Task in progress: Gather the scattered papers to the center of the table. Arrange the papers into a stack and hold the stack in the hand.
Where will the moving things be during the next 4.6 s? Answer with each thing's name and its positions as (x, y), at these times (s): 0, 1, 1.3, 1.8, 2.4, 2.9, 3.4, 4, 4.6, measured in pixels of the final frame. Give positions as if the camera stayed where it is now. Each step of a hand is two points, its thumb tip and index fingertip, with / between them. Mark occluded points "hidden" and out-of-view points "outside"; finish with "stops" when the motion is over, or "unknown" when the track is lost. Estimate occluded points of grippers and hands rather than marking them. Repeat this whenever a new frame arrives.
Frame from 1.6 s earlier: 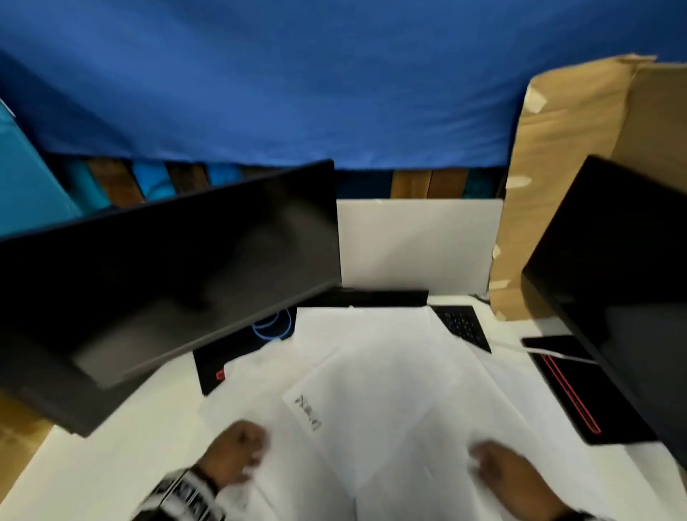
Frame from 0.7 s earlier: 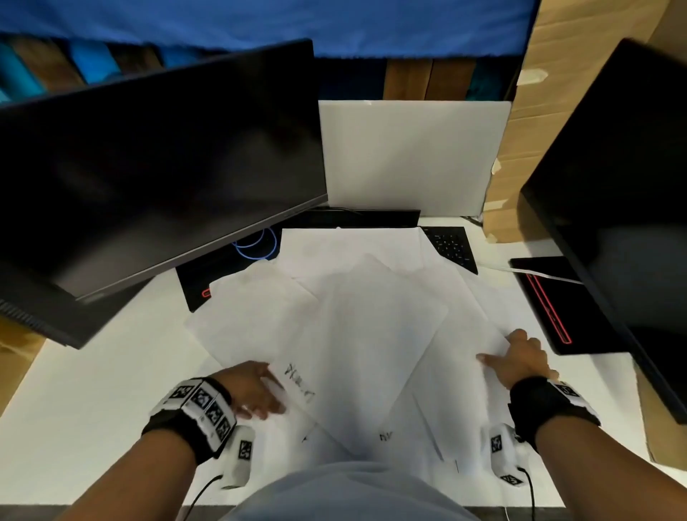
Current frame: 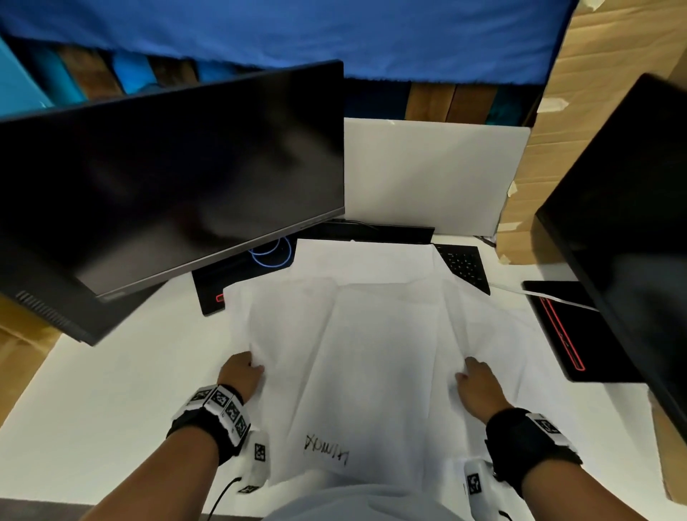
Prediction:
stack of white paper sheets: (363, 376) (367, 387) (372, 379) (364, 378) (345, 370) (351, 369) (321, 362) (310, 359) (320, 352)
left hand: (260, 367)/(257, 369) (314, 358)/(301, 353) (322, 354)/(315, 347) (338, 355)/(329, 355) (310, 381)/(284, 347) (266, 362)/(257, 356) (269, 363)/(268, 356) (265, 362)/(261, 350) (242, 349)/(245, 345)
right hand: (462, 375)/(462, 370) (457, 365)/(443, 330) (449, 356)/(443, 343) (406, 329)/(407, 342) (463, 391)/(520, 397) (517, 362)/(517, 348) (513, 197)/(515, 199) (368, 335)/(381, 324) (470, 308)/(476, 299)

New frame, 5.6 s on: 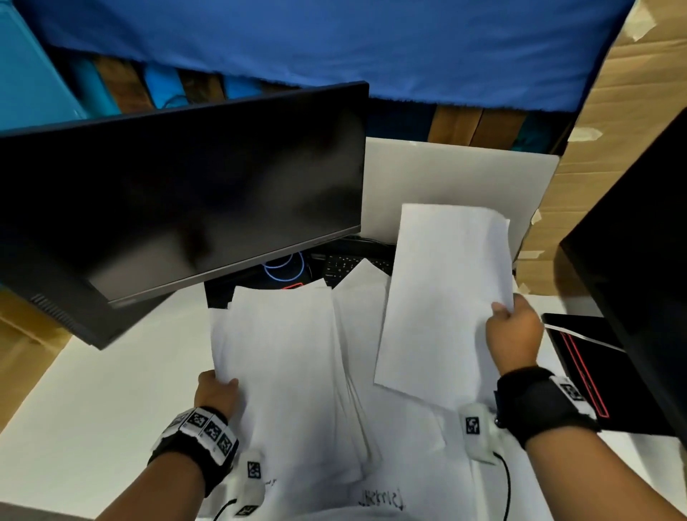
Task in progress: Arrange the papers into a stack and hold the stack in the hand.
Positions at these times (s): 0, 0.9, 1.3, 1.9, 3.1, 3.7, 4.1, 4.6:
stack of white paper sheets: (317, 387) (330, 384) (338, 382) (348, 390) (375, 399) (365, 403) (358, 390) (358, 374)
left hand: (233, 384)/(218, 380) (272, 391)/(268, 382) (285, 401)/(281, 381) (288, 408)/(285, 386) (347, 409)/(339, 400) (320, 372)/(320, 376) (319, 392)/(288, 376) (287, 383)/(281, 361)
right hand: (502, 311)/(499, 301) (419, 379)/(419, 369) (416, 378)/(408, 376) (493, 373)/(498, 367) (415, 408)/(427, 396) (415, 409)/(414, 392) (440, 397)/(490, 409) (456, 393)/(447, 389)

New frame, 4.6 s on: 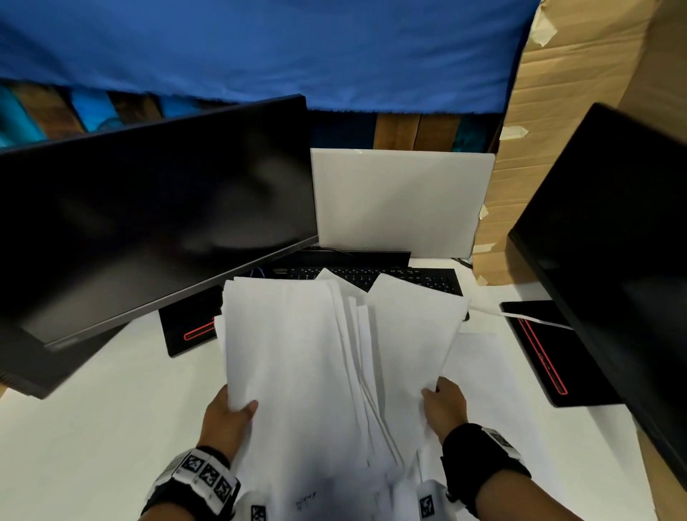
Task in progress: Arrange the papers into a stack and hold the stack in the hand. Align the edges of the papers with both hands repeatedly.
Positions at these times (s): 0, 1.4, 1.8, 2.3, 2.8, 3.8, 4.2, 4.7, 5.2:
stack of white paper sheets: (327, 387) (370, 408) (350, 417) (332, 417) (322, 406) (355, 418) (357, 337) (340, 319) (335, 294)
left hand: (253, 406)/(246, 384) (279, 371)/(271, 365) (285, 410)/(268, 391) (258, 421)/(251, 415) (261, 385)/(257, 396) (299, 411)/(297, 403) (306, 365)/(296, 335) (304, 332)/(287, 296) (280, 296)/(271, 274)
right hand: (426, 391)/(417, 389) (464, 417)/(510, 413) (421, 411)/(460, 394) (464, 341)/(467, 332) (374, 335)/(391, 321) (412, 384)/(413, 397) (410, 360)/(412, 338) (378, 323)/(402, 291) (391, 296)/(403, 268)

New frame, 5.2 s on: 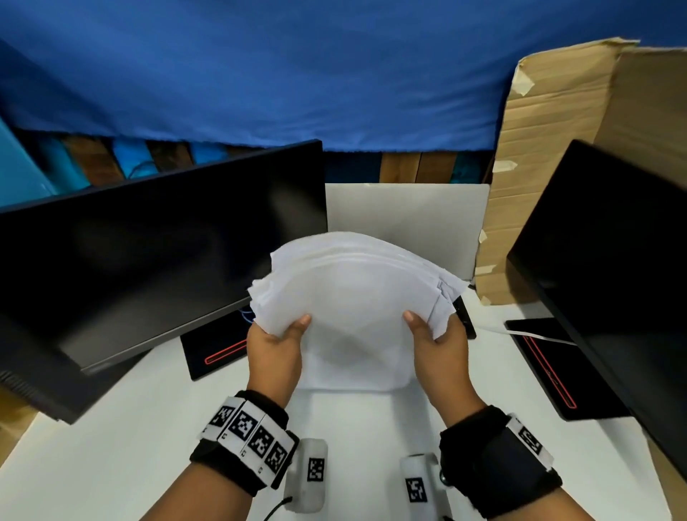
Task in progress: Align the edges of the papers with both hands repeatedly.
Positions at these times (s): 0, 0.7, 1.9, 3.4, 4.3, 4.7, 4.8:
stack of white paper sheets: (356, 312) (354, 290) (353, 354) (349, 335) (341, 355) stops
left hand: (307, 315)/(300, 295) (321, 323)/(312, 308) (330, 316)/(312, 291) (319, 319)/(311, 301) (301, 302)/(289, 289) (303, 306)/(296, 291) (299, 310)/(295, 292)
right hand: (406, 312)/(416, 287) (394, 324)/(398, 304) (397, 310)/(412, 289) (386, 328)/(392, 311) (388, 320)/(408, 287) (395, 321)/(421, 282) (407, 322)/(437, 283)

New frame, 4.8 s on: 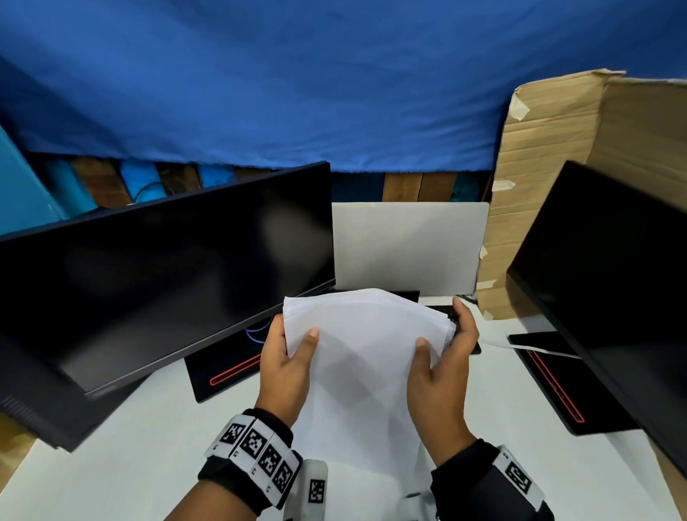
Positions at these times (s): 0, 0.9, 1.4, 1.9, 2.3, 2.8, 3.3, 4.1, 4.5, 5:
stack of white paper sheets: (362, 374) (362, 363) (362, 363) (357, 362) stops
left hand: (315, 329)/(311, 311) (313, 351)/(301, 322) (312, 347)/(303, 320) (313, 338)/(286, 301) (309, 329)/(301, 291) (308, 324)/(299, 298) (311, 340)/(298, 312) (303, 333)/(305, 311) (306, 331)/(285, 298) (304, 323)/(289, 289)
right hand: (422, 339)/(452, 301) (410, 345)/(433, 319) (407, 346)/(438, 313) (407, 333)/(429, 300) (403, 334)/(421, 297) (404, 335)/(412, 302) (399, 336)/(451, 295) (412, 331)/(415, 317) (411, 333)/(439, 297) (409, 326)/(420, 293)

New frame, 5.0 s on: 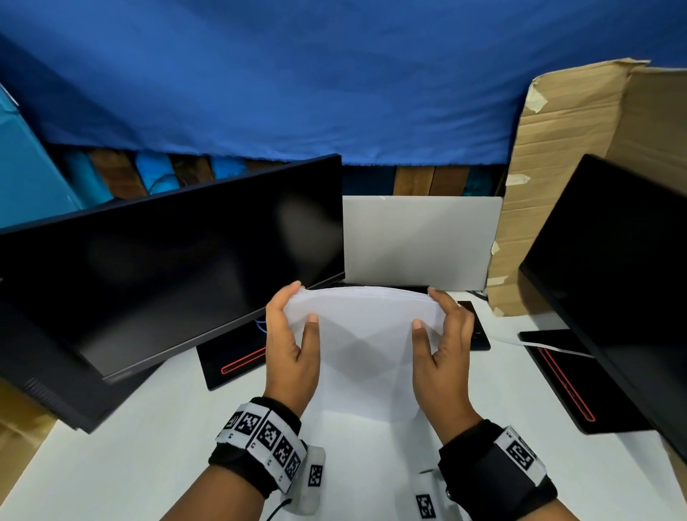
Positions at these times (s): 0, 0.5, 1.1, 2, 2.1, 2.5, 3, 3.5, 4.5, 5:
stack of white paper sheets: (365, 351) (367, 347) (396, 346) (367, 357) (364, 371) (361, 382) (357, 379) (360, 378) (362, 375) (364, 364)
left hand: (314, 313)/(300, 280) (316, 320)/(311, 296) (338, 322)/(334, 300) (290, 366)/(292, 347) (293, 375)/(290, 352) (282, 381)/(281, 365) (285, 378)/(269, 351) (275, 382)/(271, 354) (277, 370)/(276, 347) (270, 361)/(276, 351)
right hand: (419, 319)/(431, 286) (426, 322)/(434, 310) (409, 328)/(385, 313) (448, 364)/(452, 342) (441, 373)/(453, 350) (440, 379)/(459, 347) (446, 373)/(450, 343) (439, 384)/(444, 374) (444, 369)/(449, 358) (457, 363)/(456, 373)

